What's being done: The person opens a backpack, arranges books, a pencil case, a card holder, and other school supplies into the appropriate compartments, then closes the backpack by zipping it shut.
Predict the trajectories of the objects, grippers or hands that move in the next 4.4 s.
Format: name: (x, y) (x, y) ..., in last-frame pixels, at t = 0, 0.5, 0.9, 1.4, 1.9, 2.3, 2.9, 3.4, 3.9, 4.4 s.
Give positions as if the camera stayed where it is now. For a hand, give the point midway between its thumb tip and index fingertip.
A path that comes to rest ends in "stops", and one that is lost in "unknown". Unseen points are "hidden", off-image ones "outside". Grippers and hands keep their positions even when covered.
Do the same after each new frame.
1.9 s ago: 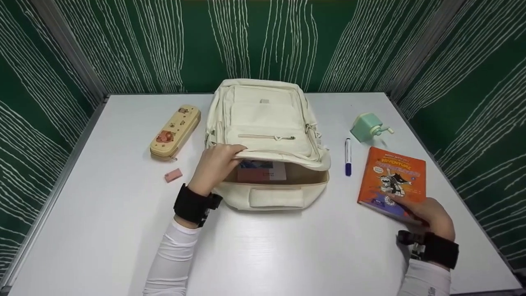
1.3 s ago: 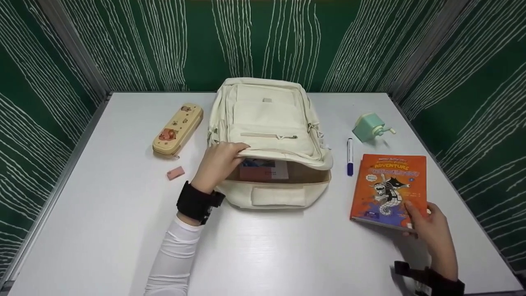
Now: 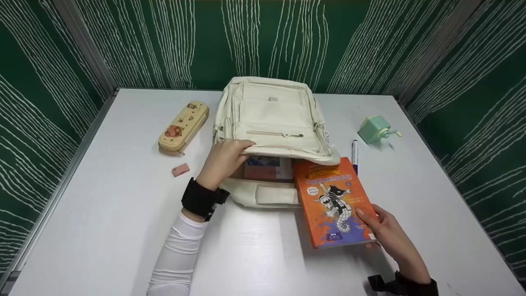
orange illustrated book: (334, 201) (310, 179) (293, 174) (282, 167) (275, 164) (276, 164) (276, 166) (276, 166) hidden hidden
left hand: (262, 151) (263, 152) (263, 152) (264, 150) (264, 151) (265, 151) (264, 152) (265, 157) (265, 166) (263, 169)
right hand: (367, 204) (340, 186) (320, 167) (309, 159) (306, 156) (308, 160) (334, 165) (349, 152) (341, 144) (339, 143)

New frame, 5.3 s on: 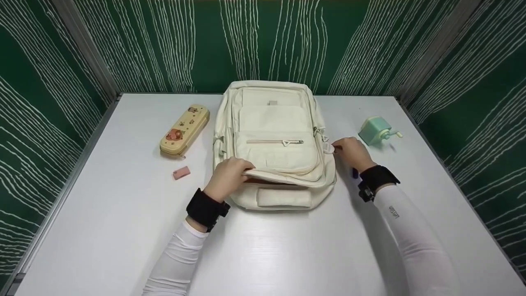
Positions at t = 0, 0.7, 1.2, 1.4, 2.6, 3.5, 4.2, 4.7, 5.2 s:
right hand: (343, 148) (347, 157) (350, 168) (351, 172) (352, 189) (319, 195) (295, 191) (281, 191) (283, 189)

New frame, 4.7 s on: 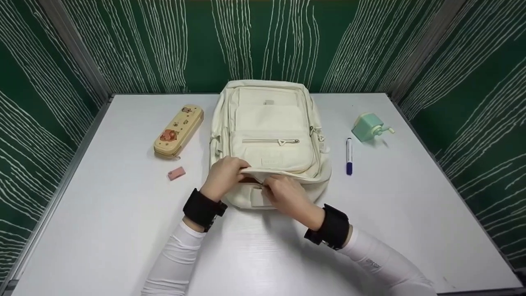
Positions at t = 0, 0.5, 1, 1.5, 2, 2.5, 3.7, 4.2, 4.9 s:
left hand: (258, 173) (258, 172) (260, 172) (260, 176) (272, 186) (276, 188) (266, 193) (262, 193) (247, 190)
right hand: (277, 188) (279, 187) (295, 171) (297, 172) stops

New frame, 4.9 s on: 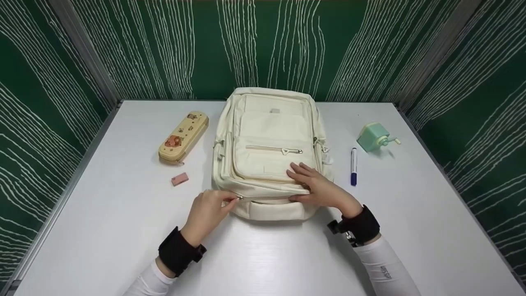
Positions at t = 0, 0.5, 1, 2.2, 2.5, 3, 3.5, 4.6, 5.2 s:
left hand: (248, 199) (223, 187) (217, 169) (221, 146) (220, 147) (227, 147) (265, 170) (267, 182) (266, 182)
right hand: (301, 184) (302, 184) (302, 186) (302, 187) (302, 187) (302, 187) (303, 186) (307, 181) (331, 142)

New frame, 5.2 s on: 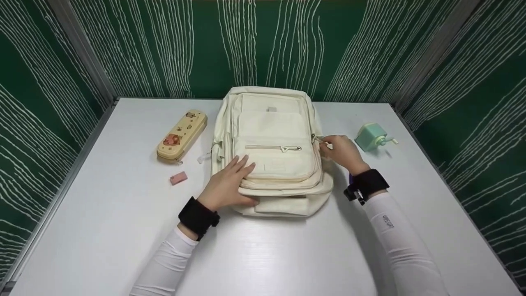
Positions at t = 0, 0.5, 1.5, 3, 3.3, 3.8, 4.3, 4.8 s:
right hand: (330, 142) (325, 139) (328, 141) (336, 174) (337, 181) (334, 185) (328, 191) (312, 195)

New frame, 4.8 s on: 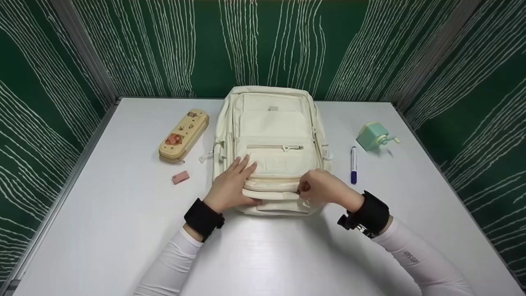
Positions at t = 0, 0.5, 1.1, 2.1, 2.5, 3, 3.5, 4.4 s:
right hand: (314, 194) (290, 194) (288, 193) (301, 182) stops

